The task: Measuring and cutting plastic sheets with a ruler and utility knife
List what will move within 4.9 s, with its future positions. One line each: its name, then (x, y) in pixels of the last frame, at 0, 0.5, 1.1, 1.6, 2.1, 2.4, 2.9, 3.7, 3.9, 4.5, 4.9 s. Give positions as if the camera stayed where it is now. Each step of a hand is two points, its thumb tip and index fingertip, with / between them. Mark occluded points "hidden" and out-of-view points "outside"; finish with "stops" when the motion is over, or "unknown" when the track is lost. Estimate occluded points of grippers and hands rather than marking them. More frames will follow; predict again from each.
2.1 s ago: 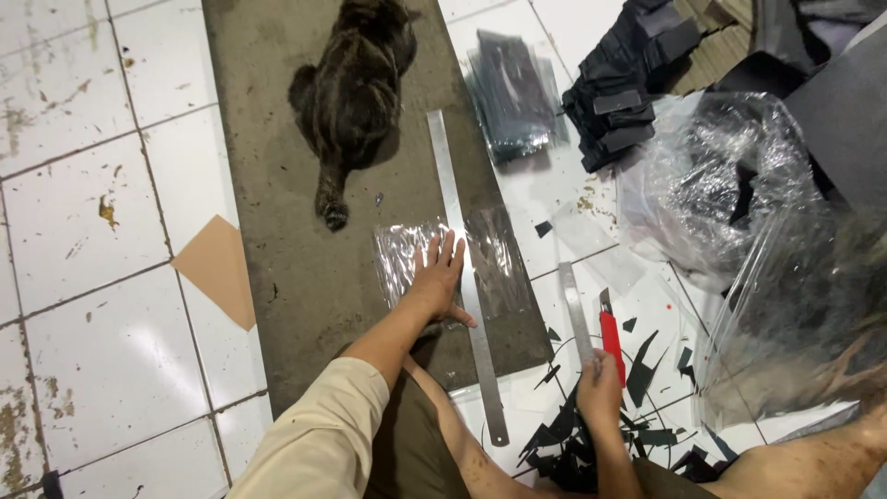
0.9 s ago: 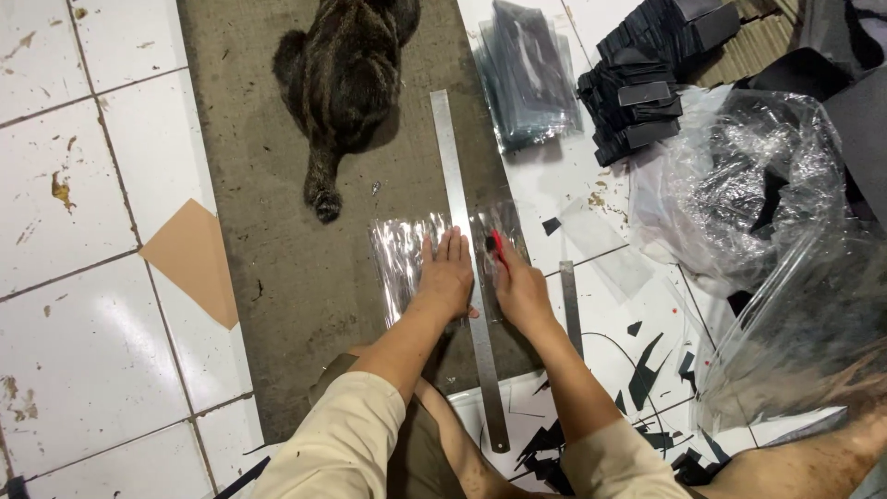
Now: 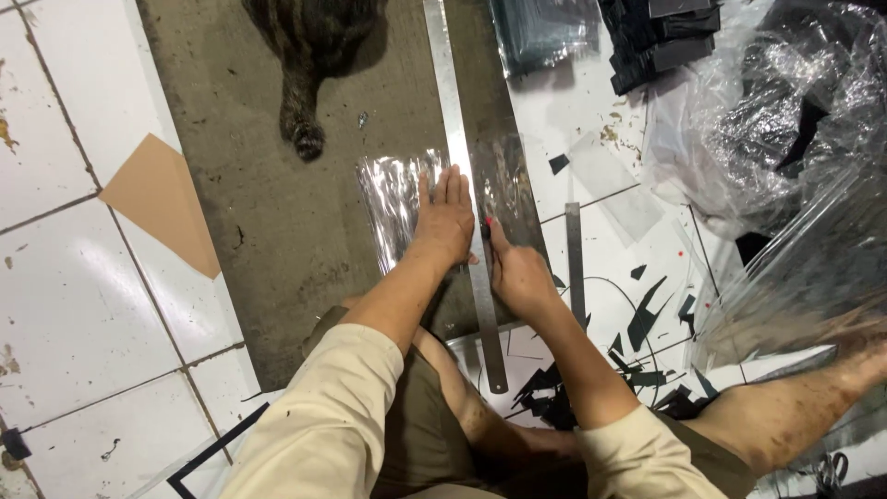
red utility knife: (489, 230) (502, 310) (483, 164) (481, 213) (500, 305) (518, 232) (474, 166) (502, 303) (506, 216) (478, 193) (495, 294)
right hand: (497, 255)/(490, 222) (511, 342)/(504, 299) (490, 183)/(484, 153) (493, 235)/(485, 208) (509, 336)/(503, 293) (516, 265)/(508, 221) (479, 185)/(474, 158) (521, 334)/(508, 290) (509, 242)/(507, 205) (482, 217)/(479, 189) (506, 330)/(499, 284)

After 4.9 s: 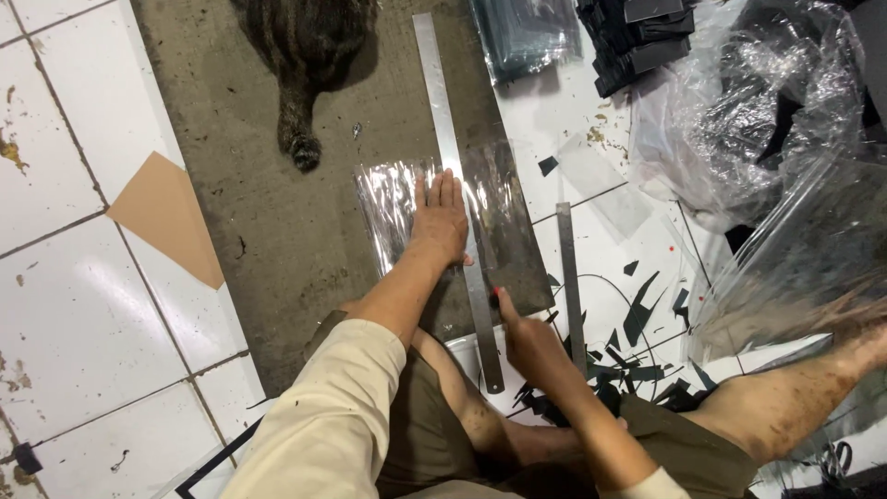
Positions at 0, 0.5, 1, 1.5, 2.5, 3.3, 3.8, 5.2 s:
long steel ruler: (457, 201) (460, 214) (462, 203) (461, 213) (457, 201) (464, 211) stops
red utility knife: (499, 297) (483, 179) (480, 206) (508, 276) (497, 298) (531, 215) (633, 137) (619, 163)
folded clear plastic sheet: (406, 216) (407, 219) (409, 213) (410, 217) (406, 208) (412, 203) (411, 200) (414, 194)
clear plastic strip: (495, 202) (495, 202) (495, 202) (495, 202) (495, 202) (510, 211) (570, 128) hidden
left hand: (467, 265)/(455, 181) (469, 266)/(455, 183) (467, 263)/(456, 179) (471, 262)/(455, 179) (466, 252)/(453, 169) (472, 255)/(457, 168) (477, 251)/(461, 164) (476, 246)/(461, 158)
right hand: (511, 331)/(502, 286) (491, 204)/(483, 171) (486, 230)/(481, 199) (518, 304)/(509, 265) (511, 329)/(500, 283) (514, 234)/(527, 233) (579, 152)/(599, 148) (605, 178)/(620, 171)

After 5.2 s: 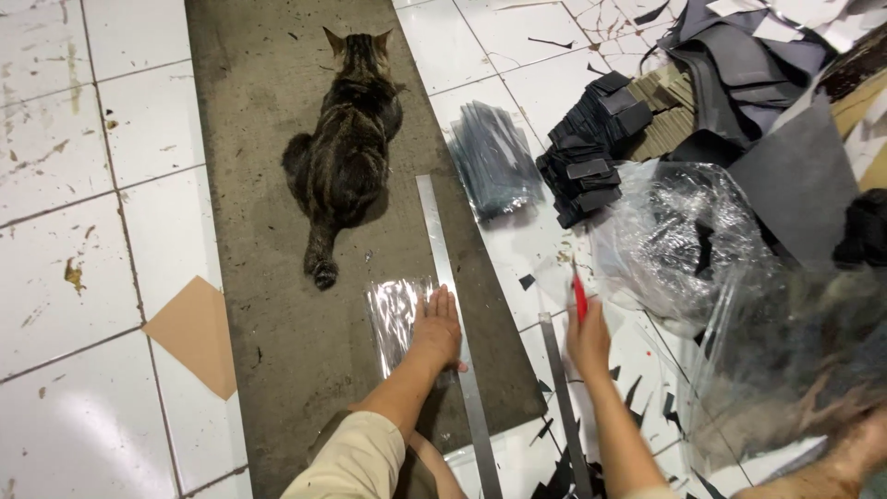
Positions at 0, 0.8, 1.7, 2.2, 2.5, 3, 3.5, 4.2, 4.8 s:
long steel ruler: (457, 344) (461, 330) (474, 308) (432, 305) (463, 293) (491, 280) (508, 284) stops
red utility knife: (579, 295) (599, 376) stops
folded clear plastic sheet: (409, 326) (417, 326) (431, 322) (436, 320) (432, 318) (439, 319) (465, 323) (495, 441) (477, 423)
left hand: (465, 373)/(448, 296) (418, 331)/(369, 297) (445, 342)/(442, 306) (428, 331)/(423, 297) (438, 399)/(435, 306) (453, 349)/(402, 304) (431, 351)/(420, 310) (426, 417)/(445, 394) (402, 414)/(436, 391)

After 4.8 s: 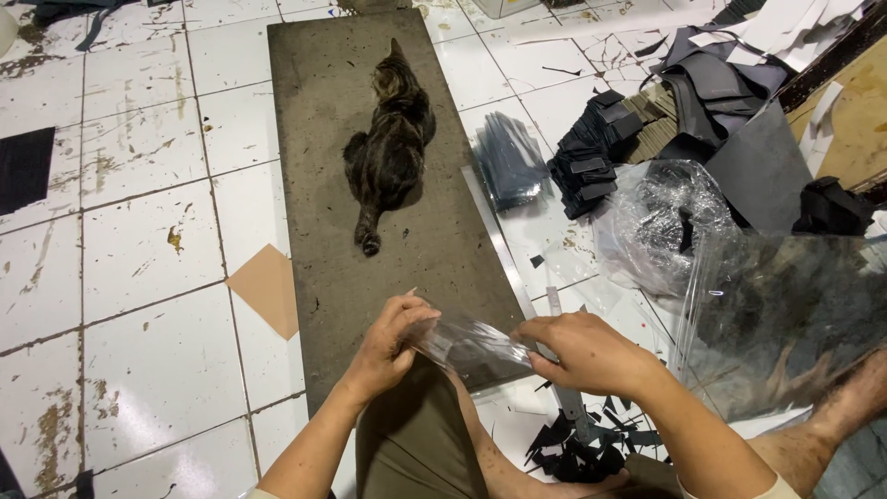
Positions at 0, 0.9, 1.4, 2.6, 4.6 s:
folded clear plastic sheet: (471, 342) (480, 303) (424, 312) (410, 302) (680, 276)
left hand: (412, 339)/(439, 312) (410, 343)/(421, 317) (332, 265)/(323, 256) (446, 289)/(437, 247) (500, 371)/(499, 349)
right hand: (533, 356)/(522, 344) (560, 311)/(551, 301) (530, 262)/(524, 258) (457, 298)/(466, 273) outside

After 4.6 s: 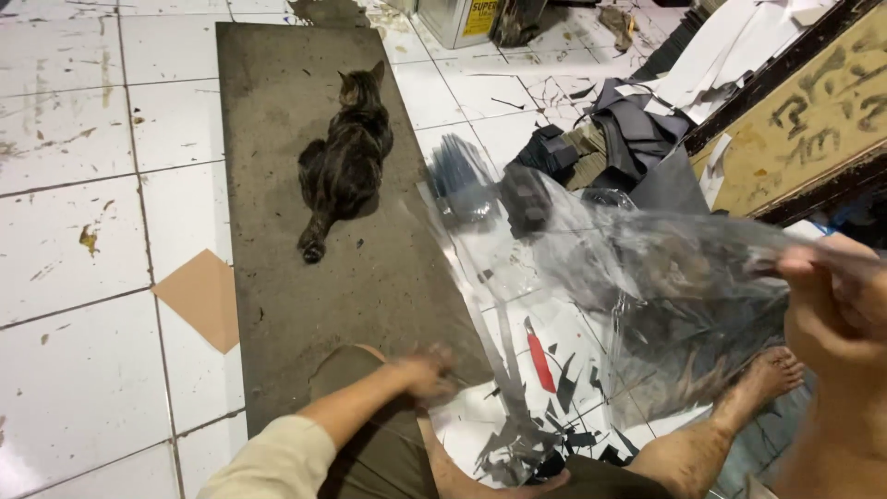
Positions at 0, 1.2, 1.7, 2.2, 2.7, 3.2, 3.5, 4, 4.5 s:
folded clear plastic sheet: (610, 291) (595, 327) (595, 312) (622, 306) (632, 303) (666, 271) (647, 285) (656, 312) (648, 320)
left hand: (442, 383)/(442, 361) (514, 358)/(513, 329) (494, 334)/(481, 297) (500, 348)/(501, 315) (476, 351)/(484, 343) (494, 362)/(502, 339) (499, 338)/(491, 315) (482, 323)/(438, 279) (514, 332)/(511, 319)
right hand: (786, 261)/(791, 257) (693, 268)/(686, 257) (720, 274)/(723, 265) (758, 280)/(766, 272) (791, 272)/(801, 257) (822, 252)/(826, 250) (852, 272)/(835, 268) (836, 294)/(828, 287) (799, 310)/(796, 291)

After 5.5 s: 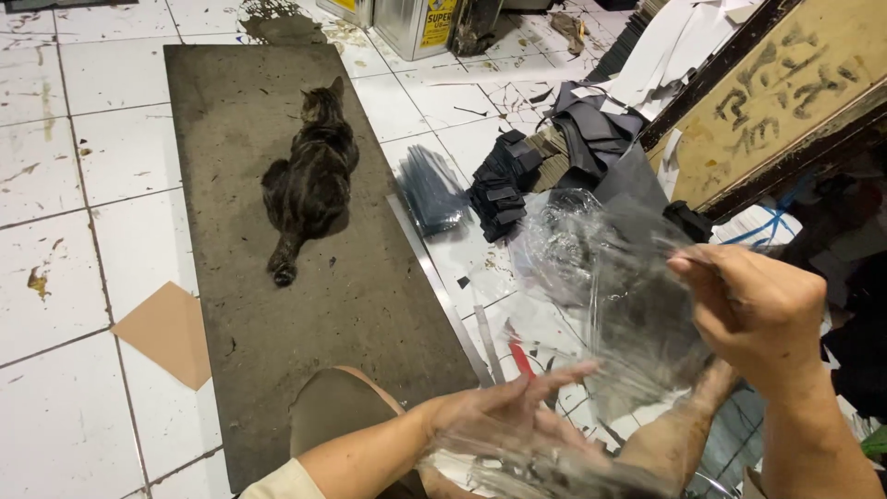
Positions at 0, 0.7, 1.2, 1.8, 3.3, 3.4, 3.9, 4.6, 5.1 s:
folded clear plastic sheet: (582, 347) (554, 312) (566, 334) (551, 316) (568, 316) (563, 314) (500, 329) (503, 293) (518, 309)
left hand: (536, 395)/(587, 406) (523, 334)/(508, 254) (477, 388)/(482, 375) (467, 325)/(445, 307) (447, 342)/(513, 371) (403, 351)/(465, 372) (471, 347)/(427, 251) (377, 333)/(373, 316) (397, 328)/(392, 307)
right hand: (697, 265)/(690, 247) (620, 279)/(618, 275) (658, 278)/(648, 258) (666, 281)/(660, 259) (643, 270)/(654, 260) (646, 277)/(654, 255) (576, 294)/(569, 299) (620, 268)/(619, 255) (635, 271)/(633, 264)

